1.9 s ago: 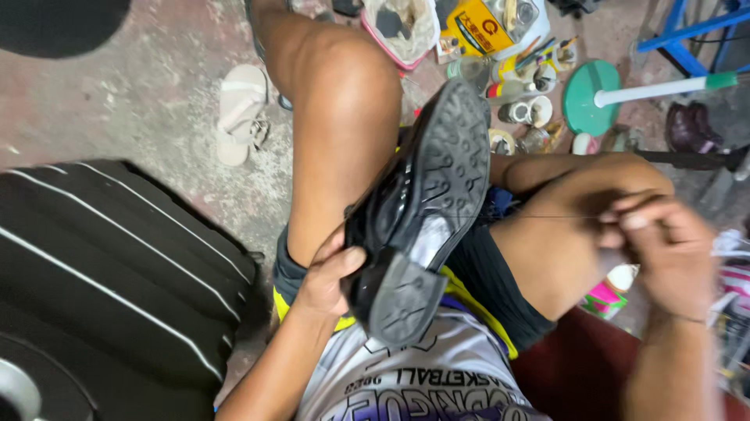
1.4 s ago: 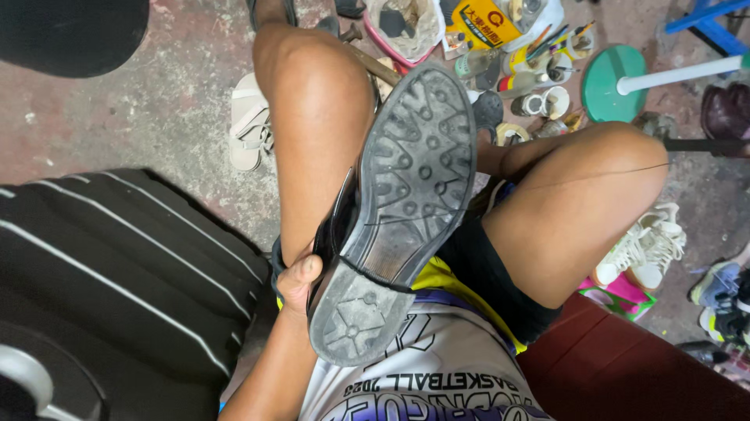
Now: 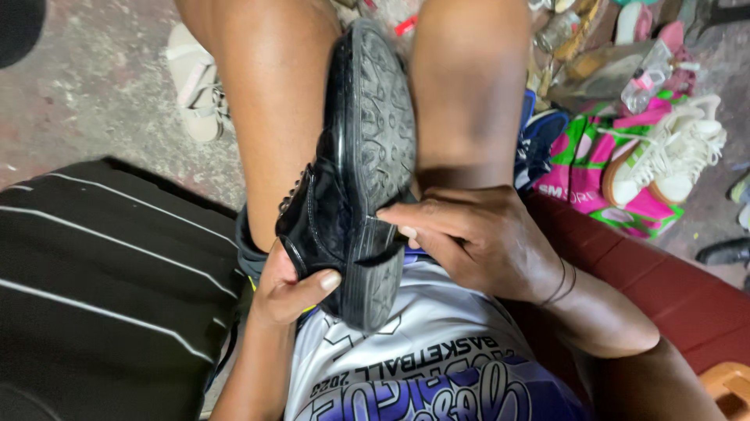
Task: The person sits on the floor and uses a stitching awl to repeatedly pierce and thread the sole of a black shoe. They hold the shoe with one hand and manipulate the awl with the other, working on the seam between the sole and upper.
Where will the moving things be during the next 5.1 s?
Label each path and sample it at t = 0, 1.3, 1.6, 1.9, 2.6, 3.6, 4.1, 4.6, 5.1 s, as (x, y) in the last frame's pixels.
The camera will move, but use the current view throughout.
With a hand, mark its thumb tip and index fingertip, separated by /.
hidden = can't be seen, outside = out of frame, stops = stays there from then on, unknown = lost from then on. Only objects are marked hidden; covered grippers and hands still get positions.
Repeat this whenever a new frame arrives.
black leather dress shoe: (357, 187) (349, 174) (351, 179) (363, 186) (379, 187) (355, 199) stops
wooden-handled stitching awl: (396, 225) (391, 197) (405, 199) (427, 200) (445, 197) (421, 215) (428, 206) (436, 197) (443, 189)
black stitching thread: hidden hidden hidden hidden (289, 249) hidden hidden hidden (420, 199)
left hand: (337, 277)/(346, 218) (371, 248)/(362, 217) (371, 248)/(364, 213) (284, 267)/(292, 282) (294, 292)/(291, 295) (340, 235)/(349, 219) (343, 243)/(347, 224) (347, 249)/(348, 226) (330, 247)/(340, 231)
right hand: (416, 230)/(389, 213) (380, 198)/(383, 192) (385, 201)/(393, 199) (407, 207)/(405, 206) (426, 204)/(423, 204) (415, 219)/(399, 216) (416, 219)/(399, 213) (398, 237)/(406, 214) (431, 209)/(463, 196)

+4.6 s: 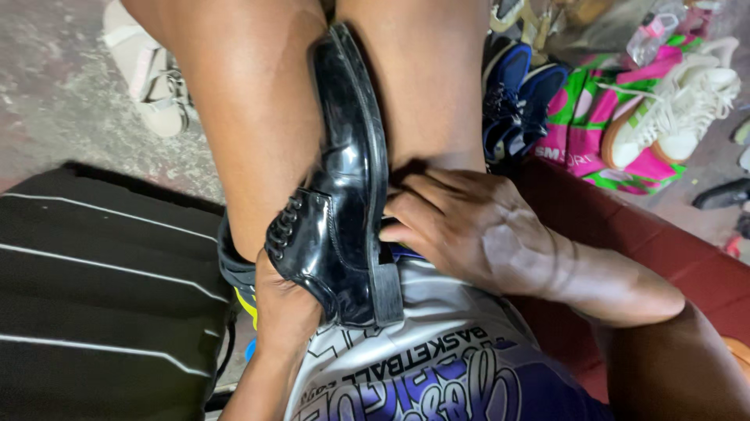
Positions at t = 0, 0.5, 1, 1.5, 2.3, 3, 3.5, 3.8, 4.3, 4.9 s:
black leather dress shoe: (342, 191) (344, 192) (360, 177) (360, 177) (360, 177) (360, 177) (351, 165) (347, 168) (343, 165) (357, 172)
wooden-handled stitching awl: (431, 190) (438, 179) (436, 193) (434, 208) (406, 223) (427, 220) (414, 221) (415, 224) (417, 229) (419, 234)
black stitching thread: hidden (413, 192) (415, 195) (349, 208) (342, 211) (376, 227) (373, 230) (432, 170) (433, 151) (478, 161)
left hand: (339, 247)/(338, 223) (321, 247)/(330, 228) (406, 281)/(382, 251) (316, 226)/(301, 202) (304, 218)/(297, 193) (331, 232)/(333, 199) (420, 271)/(390, 150) (418, 280)/(384, 153) (419, 279)/(379, 154) (354, 277)/(380, 238)
right hand: (391, 238)/(398, 213) (426, 204)/(461, 185) (426, 236)/(469, 212) (405, 213)/(402, 187) (393, 218)/(393, 196) (410, 243)/(410, 242) (391, 219)/(401, 208) (609, 59)/(609, 46) (670, 79)/(667, 57) (426, 218)/(410, 193)

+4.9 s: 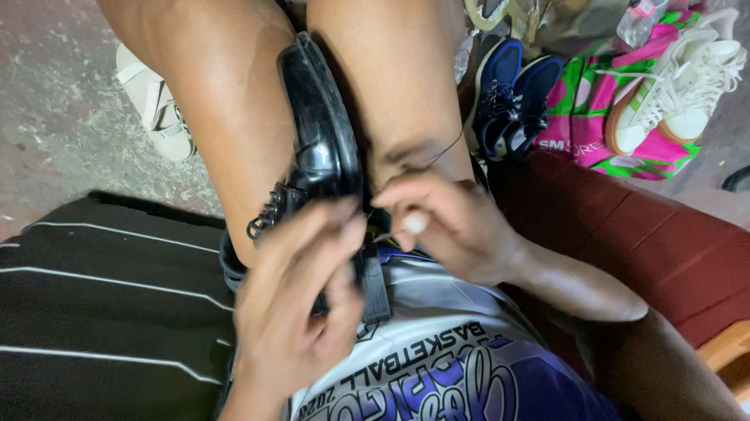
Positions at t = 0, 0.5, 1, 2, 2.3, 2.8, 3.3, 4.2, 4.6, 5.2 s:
black leather dress shoe: (319, 178) (325, 198) (322, 194) (316, 193) (319, 196) (344, 196) (348, 185) (314, 178) stops
wooden-handled stitching awl: (396, 232) (412, 225) (403, 216) (395, 206) (461, 177) hidden hidden (441, 194) (430, 221) (431, 213)
black stitching thread: (439, 154) (400, 198) (390, 200) (380, 206) (391, 201) (417, 151) (417, 151) (420, 154) (438, 183) (438, 183)
left hand: (332, 277)/(341, 235) (303, 281)/(307, 261) (234, 300)/(225, 343) (302, 248)/(313, 245) (306, 265)/(302, 242) (349, 245)/(352, 237) (342, 238)/(348, 249) (399, 264)/(379, 233) (377, 249)/(400, 276) (396, 263)/(405, 261)
right hand: (401, 216)/(384, 193) (367, 272)/(382, 178) (354, 252)/(375, 175) (385, 229)/(394, 209) (421, 183)/(443, 195) (335, 242)/(363, 234) (318, 226)/(356, 233) (473, 156)/(397, 166) (437, 234)/(409, 213) (430, 225)/(415, 219)

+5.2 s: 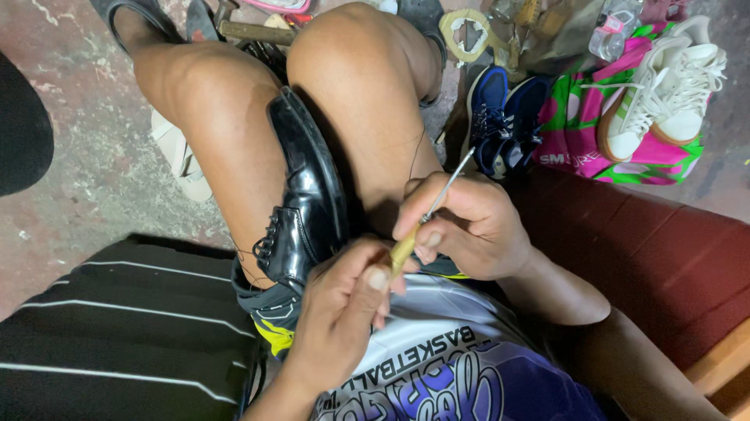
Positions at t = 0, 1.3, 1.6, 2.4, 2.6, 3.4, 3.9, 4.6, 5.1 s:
black leather dress shoe: (307, 201) (316, 209) (308, 210) (327, 227) (324, 226) (318, 201) (304, 180) (318, 209) (371, 189)
wooden-handled stitching awl: (420, 223) (569, 109) (445, 161) (337, 259) (339, 254) (370, 206) (356, 199) (394, 203) hidden
black stitching thread: (414, 161) (414, 161) (414, 161) (414, 161) (414, 161) (414, 161) (414, 161) (414, 161) (288, 287)
left hand: (389, 271)/(402, 270) (343, 290)/(326, 278) (327, 275)/(322, 254) (305, 309)/(307, 249) (311, 307)/(309, 248) (359, 257)/(349, 238) (355, 245)/(339, 227) (355, 271)/(342, 256) (310, 286)/(296, 284)
right hand: (417, 234)/(405, 229) (608, 88)/(576, 90) (462, 175)/(439, 157) (365, 268)/(335, 253) (370, 265)/(338, 248) (393, 205)/(368, 197) (370, 206)/(351, 191) (365, 209)/(368, 205) (417, 179)/(417, 183)

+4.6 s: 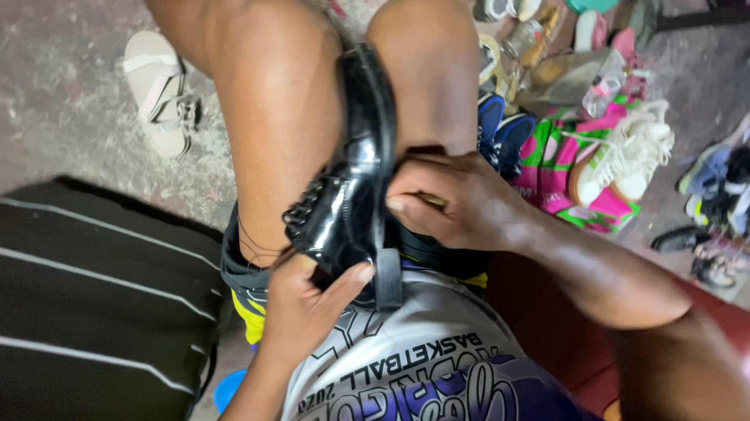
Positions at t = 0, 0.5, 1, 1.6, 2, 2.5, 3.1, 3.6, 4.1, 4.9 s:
black leather dress shoe: (352, 189) (394, 180) (378, 188) (361, 207) (364, 203) (368, 199) (393, 177) (393, 177) (380, 167) (376, 165)
wooden-handled stitching awl: (428, 200) hidden hidden (439, 202) (434, 204) hidden hidden hidden (491, 233) (649, 106)
black stitching thread: (255, 248) (333, 254) (286, 233) (282, 243) (313, 234) (356, 221) (404, 207) (389, 211) (419, 223) (421, 180)
left hand: (364, 263)/(350, 244) (315, 271)/(300, 266) (335, 254)/(339, 260) (356, 240)/(370, 220) (363, 244)/(369, 228) (352, 256)/(370, 231) (292, 274)/(270, 259) (399, 215)/(398, 204) (406, 239)/(423, 181) (418, 249)/(402, 151)
right hand: (396, 200)/(398, 196) (443, 180)/(441, 184) (433, 192)/(421, 187) (415, 212)/(407, 203) (417, 209)/(409, 203) (407, 219)/(420, 208) (438, 210)/(472, 206) (415, 252)/(421, 203) (458, 248)/(462, 238) (619, 109)/(619, 103)

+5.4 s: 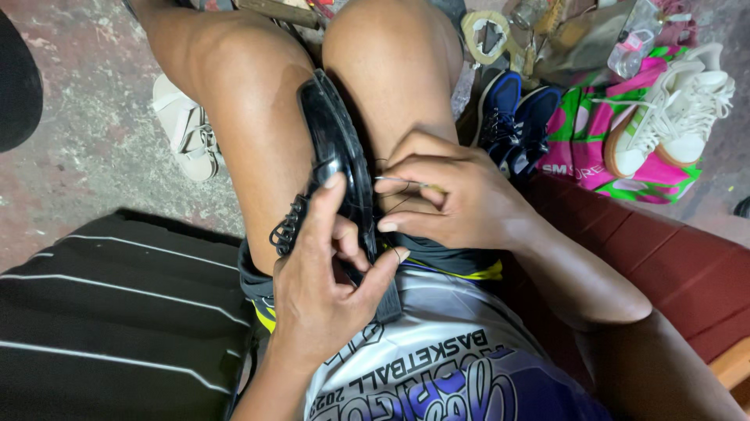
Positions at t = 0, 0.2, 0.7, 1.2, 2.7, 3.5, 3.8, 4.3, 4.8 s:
black leather dress shoe: (337, 193) (336, 193) (339, 197) (344, 197) (352, 206) (347, 207) (349, 212) (354, 208) (336, 209)
wooden-handled stitching awl: (422, 188) (419, 189) (407, 200) hidden (433, 222) (425, 217) (426, 223) (424, 212) (428, 217)
black stitching thread: (393, 210) (384, 207) (382, 231) (427, 181) (413, 193) (412, 202) (418, 204) (406, 199) (394, 204)
left hand: (399, 252)/(331, 176) (396, 252)/(317, 178) (400, 252)/(318, 179) (401, 255)/(328, 185) (335, 292)/(332, 274) (243, 313)/(230, 353) (238, 301)/(228, 335) (338, 273)/(341, 262) (328, 261)/(336, 253)
right hand: (386, 226)/(384, 186) (391, 216)/(390, 206) (373, 225)/(357, 194) (580, 48)/(578, 43) (394, 268)/(402, 172) (376, 248)/(390, 171) (379, 247)/(394, 173) (381, 249)/(390, 159) (398, 254)/(396, 180)

